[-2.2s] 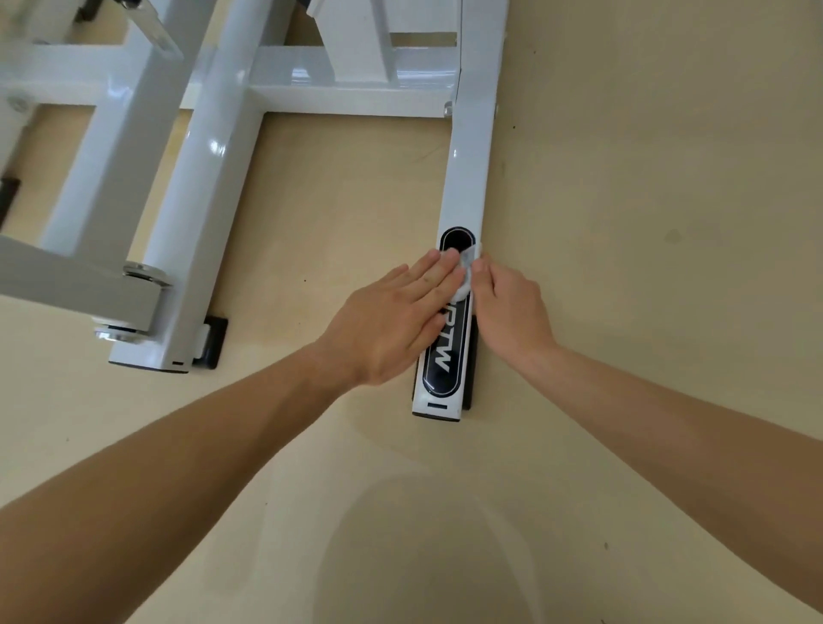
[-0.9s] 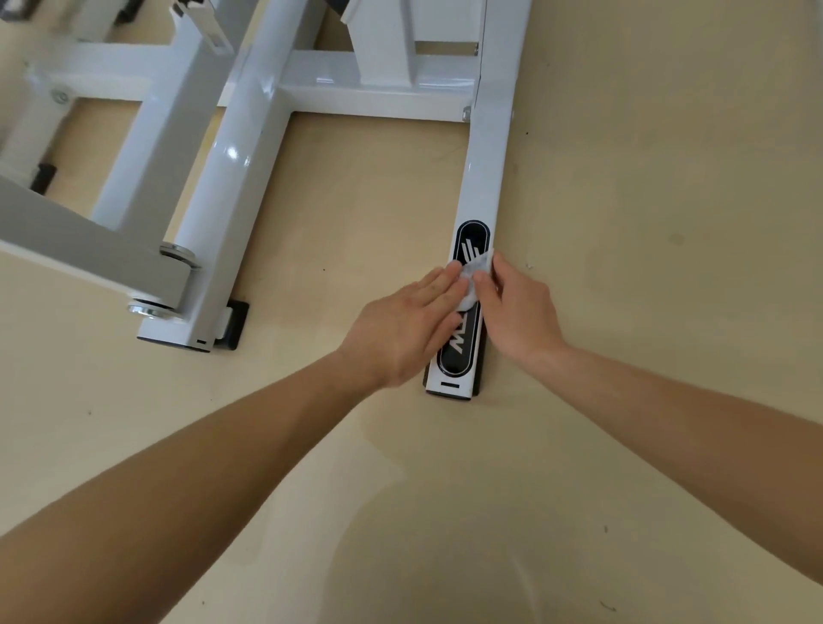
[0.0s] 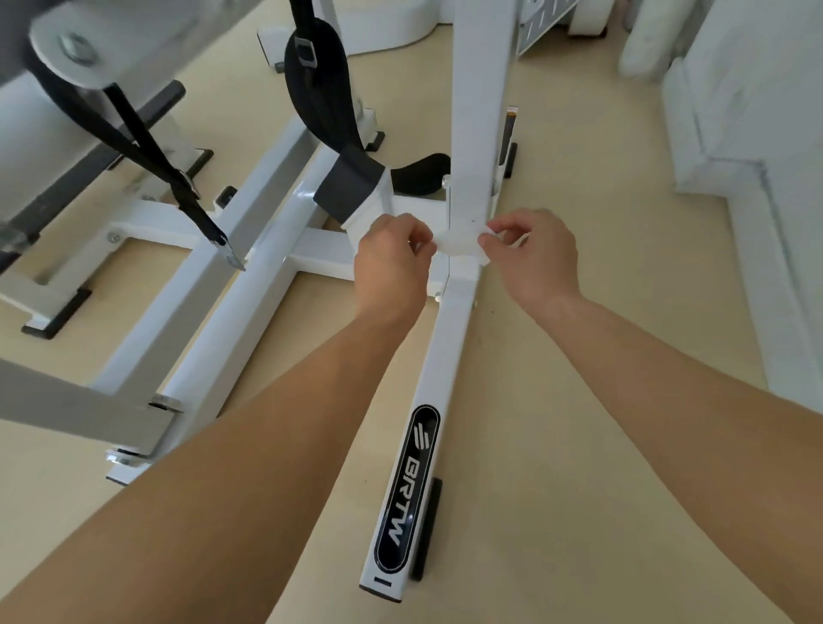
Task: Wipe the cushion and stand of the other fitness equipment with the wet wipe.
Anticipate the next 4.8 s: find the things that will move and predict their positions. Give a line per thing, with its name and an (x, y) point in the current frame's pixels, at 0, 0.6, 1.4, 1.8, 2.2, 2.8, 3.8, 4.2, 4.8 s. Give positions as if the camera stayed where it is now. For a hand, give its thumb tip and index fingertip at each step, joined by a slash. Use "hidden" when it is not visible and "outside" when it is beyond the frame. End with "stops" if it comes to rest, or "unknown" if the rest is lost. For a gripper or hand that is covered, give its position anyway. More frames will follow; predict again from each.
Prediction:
white wet wipe: (459, 242) (472, 181) (479, 129) outside outside (474, 148) (465, 222) (460, 271) (453, 313)
left hand: (425, 244)/(427, 241) (443, 175)/(446, 166) (464, 106)/(447, 112) outside outside (464, 131)/(446, 135) (458, 214)/(445, 219) (453, 263)/(444, 264) (443, 309)/(449, 308)
right hand: (485, 232)/(485, 229) (499, 184)/(486, 185) (495, 118)/(490, 128) outside outside (490, 139)/(493, 145) (479, 213)/(487, 220) (470, 270)/(480, 274) (474, 326)/(461, 315)

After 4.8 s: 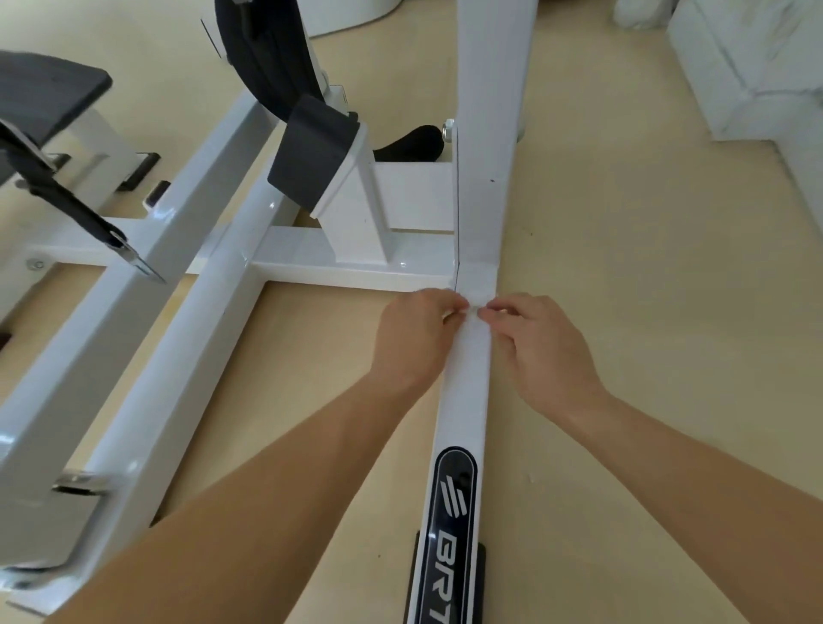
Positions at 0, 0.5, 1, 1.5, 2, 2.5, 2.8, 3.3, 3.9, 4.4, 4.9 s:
white wet wipe: (472, 313) (467, 306) (418, 307) (363, 231) (367, 206) (350, 251) (337, 239) (357, 219) (359, 204) (403, 185) (412, 193)
left hand: (459, 309)/(466, 308) (458, 318)/(466, 305) (414, 299)/(407, 295) (354, 215)/(348, 221) (357, 195)/(348, 201) (342, 242)/(341, 245) (325, 232)/(325, 236) (340, 211)/(340, 217) (341, 195)/(338, 203) (390, 179)/(385, 181) (397, 185)/(401, 188)
right hand: (503, 327)/(482, 314) (503, 332)/(474, 293) (442, 324)/(401, 292) (434, 330)/(446, 341) (436, 325)/(444, 336) (434, 324)/(444, 334) (434, 324)/(442, 336) (436, 326)/(444, 335) (439, 327)/(447, 336) (442, 322)/(446, 329) (448, 324)/(452, 330)

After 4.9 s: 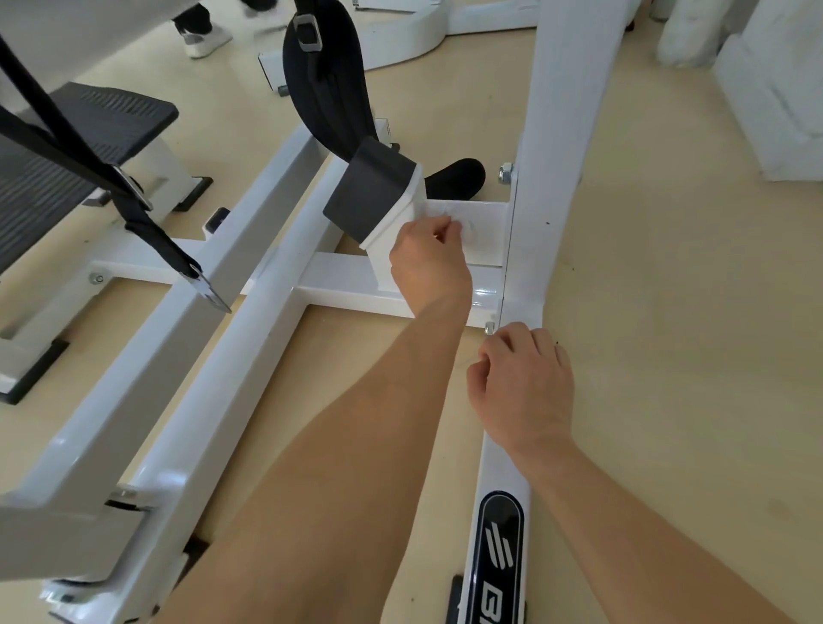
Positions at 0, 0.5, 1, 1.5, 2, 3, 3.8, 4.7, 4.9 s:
white wet wipe: (462, 229) (455, 238) (462, 228) (459, 220) (447, 246) (489, 221) (486, 252) (462, 277) (451, 284)
left hand: (447, 221)/(450, 224) (442, 248)/(443, 232) (449, 240)/(458, 231) (469, 295)/(451, 233) (460, 314)/(441, 256) (461, 280)/(483, 225) (447, 300)/(472, 252) (441, 323)/(467, 276) (432, 331)/(456, 284)

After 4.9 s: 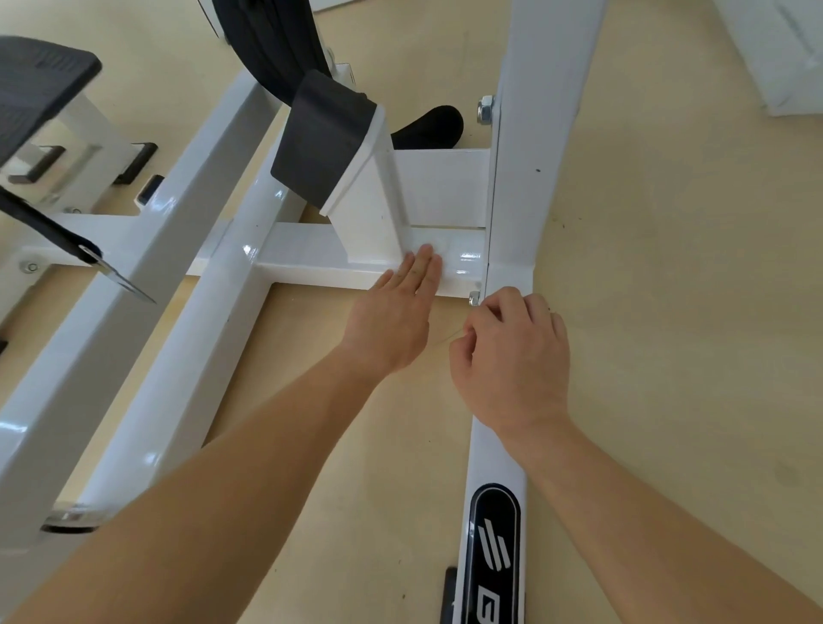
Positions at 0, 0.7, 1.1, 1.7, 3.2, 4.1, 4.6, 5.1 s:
white wet wipe: (430, 251) (471, 246) (462, 251) (475, 241) (331, 239) (287, 227) (334, 251) (295, 279)
left hand: (411, 306)/(435, 251) (443, 296)/(477, 243) (444, 304)/(463, 252) (438, 288)/(471, 237) (334, 272)/(333, 237) (299, 275)/(292, 229) (312, 276)/(339, 257) (278, 266)/(273, 258)

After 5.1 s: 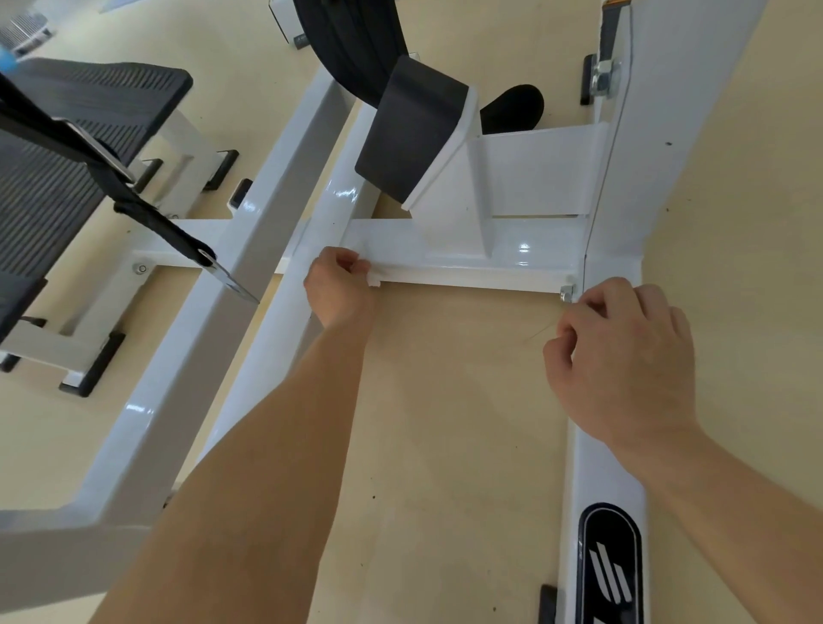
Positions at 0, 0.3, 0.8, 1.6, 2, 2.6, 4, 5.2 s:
white wet wipe: (372, 275) (367, 272) (404, 276) (556, 284) (419, 281) (551, 283) (147, 476) (24, 581)
left hand: (356, 262)/(350, 255) (351, 263)/(343, 260) (388, 270)/(386, 271) (549, 281)/(547, 288) (406, 274)/(402, 274) (534, 276)/(532, 282) outside outside
right hand: (581, 337)/(584, 341) (580, 336)/(583, 340) (578, 333)/(580, 340) (577, 330)/(582, 338) (583, 333)/(584, 340) (580, 326)/(583, 337) (154, 464)/(139, 463) (24, 587)/(20, 577)

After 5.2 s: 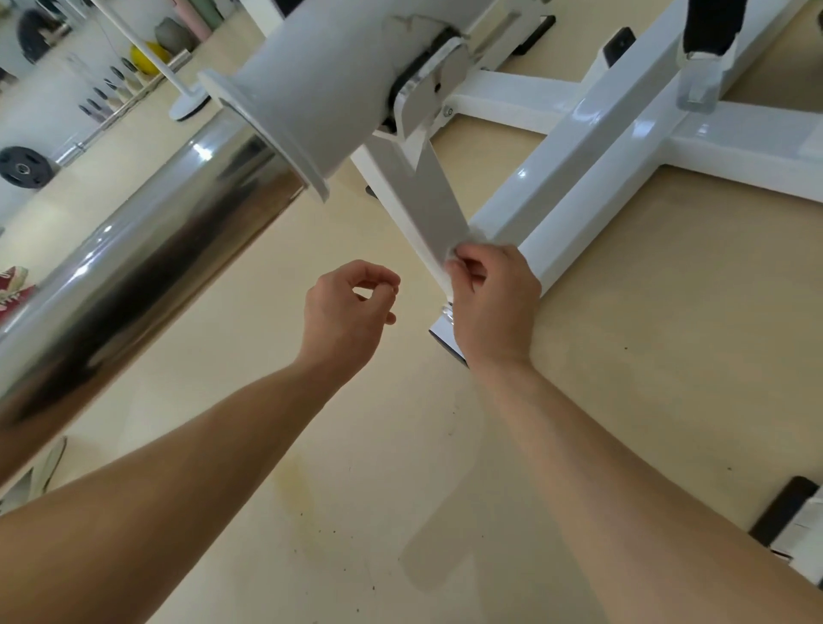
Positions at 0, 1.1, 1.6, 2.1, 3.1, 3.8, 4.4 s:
white wet wipe: (457, 256) (529, 215) (529, 226) (684, 198) (761, 115) (550, 186) (577, 168)
left hand: (379, 289)/(400, 284) (422, 297)/(443, 300) (450, 287)/(469, 283) (580, 234)/(594, 244) (627, 147)/(643, 155) (529, 204)/(547, 199) (535, 182)/(554, 175)
right hand: (458, 259)/(454, 253) (510, 238)/(504, 227) (527, 237)/(528, 232) (703, 195)/(688, 186) (781, 92)/(760, 91) (550, 190)/(551, 183) (578, 167)/(577, 166)

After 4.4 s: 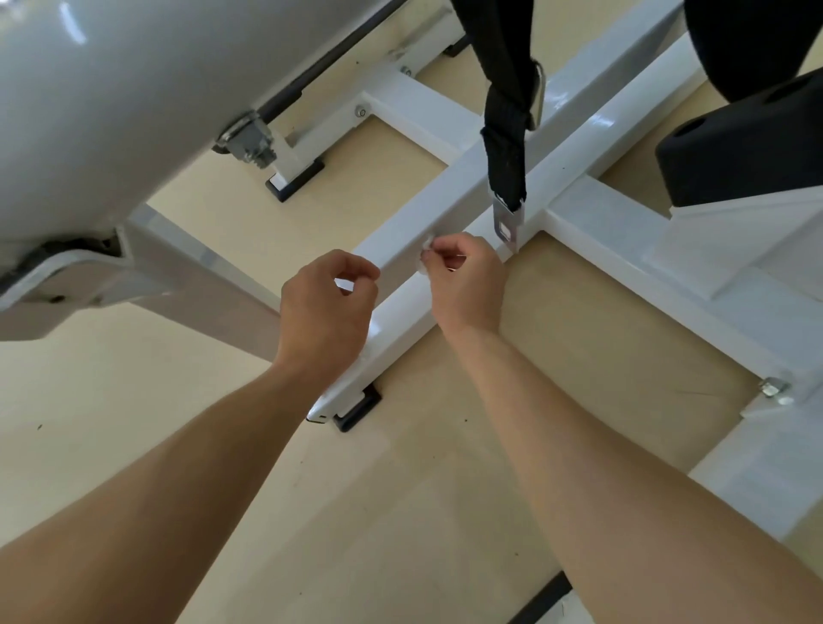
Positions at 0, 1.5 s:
white wet wipe: (426, 250) (561, 240)
black strap with metal buckle tongue: (508, 96) (424, 21)
left hand: (360, 275)/(381, 271) (539, 93)/(547, 95)
right hand: (428, 248)/(425, 249) (560, 233)/(559, 230)

